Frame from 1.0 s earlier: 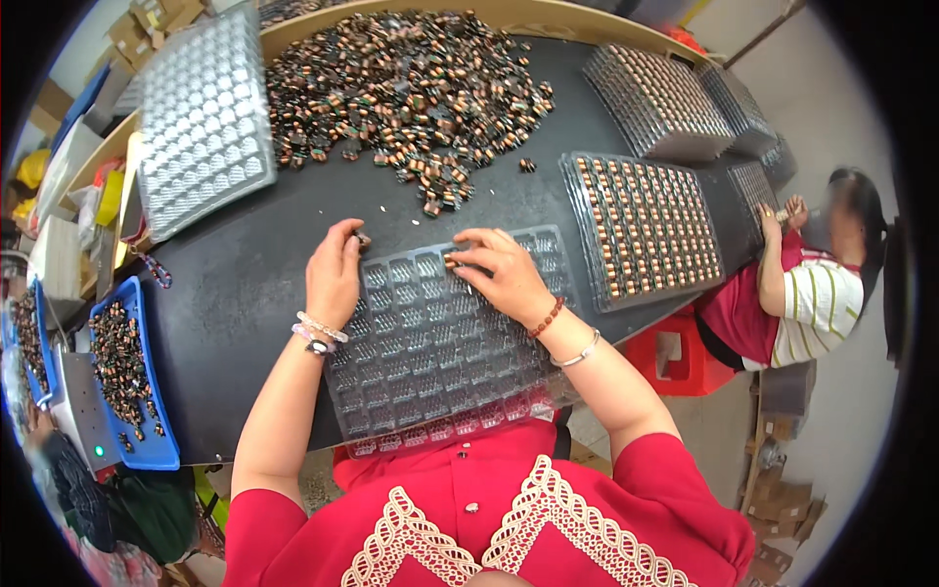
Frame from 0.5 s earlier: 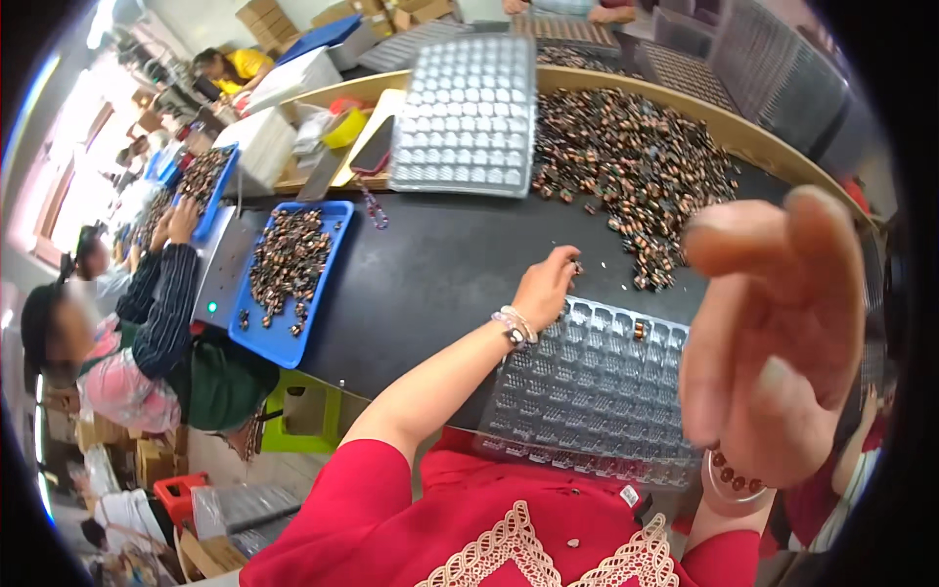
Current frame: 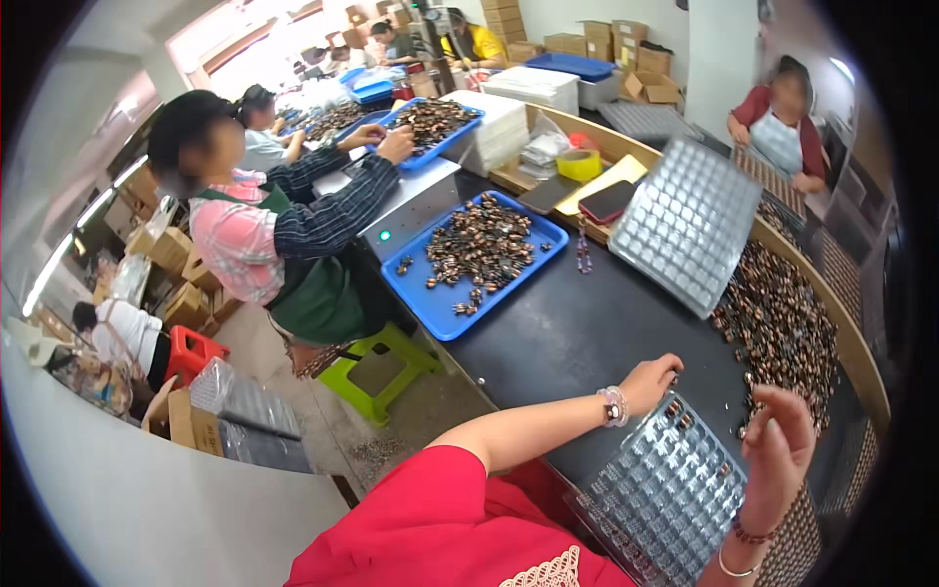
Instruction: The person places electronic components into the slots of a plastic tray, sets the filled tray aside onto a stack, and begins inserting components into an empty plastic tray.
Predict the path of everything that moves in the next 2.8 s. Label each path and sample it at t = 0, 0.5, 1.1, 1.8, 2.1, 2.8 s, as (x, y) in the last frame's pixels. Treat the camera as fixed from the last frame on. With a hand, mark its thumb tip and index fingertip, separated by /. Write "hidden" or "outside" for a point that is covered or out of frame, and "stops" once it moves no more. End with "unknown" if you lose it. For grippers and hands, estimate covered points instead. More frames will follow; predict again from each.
small copper-coil inductor: (673, 377) (649, 379) (685, 409) (736, 427) (719, 423) (672, 411)
left hand: (670, 373)/(677, 367) (648, 372)/(655, 369) (682, 405)/(690, 402) (735, 420)/(743, 411) (719, 446)/(731, 437) (671, 410)/(671, 402)
right hand: (765, 424)/(766, 391) (719, 494)/(737, 463) (701, 520)/(730, 497) unknown

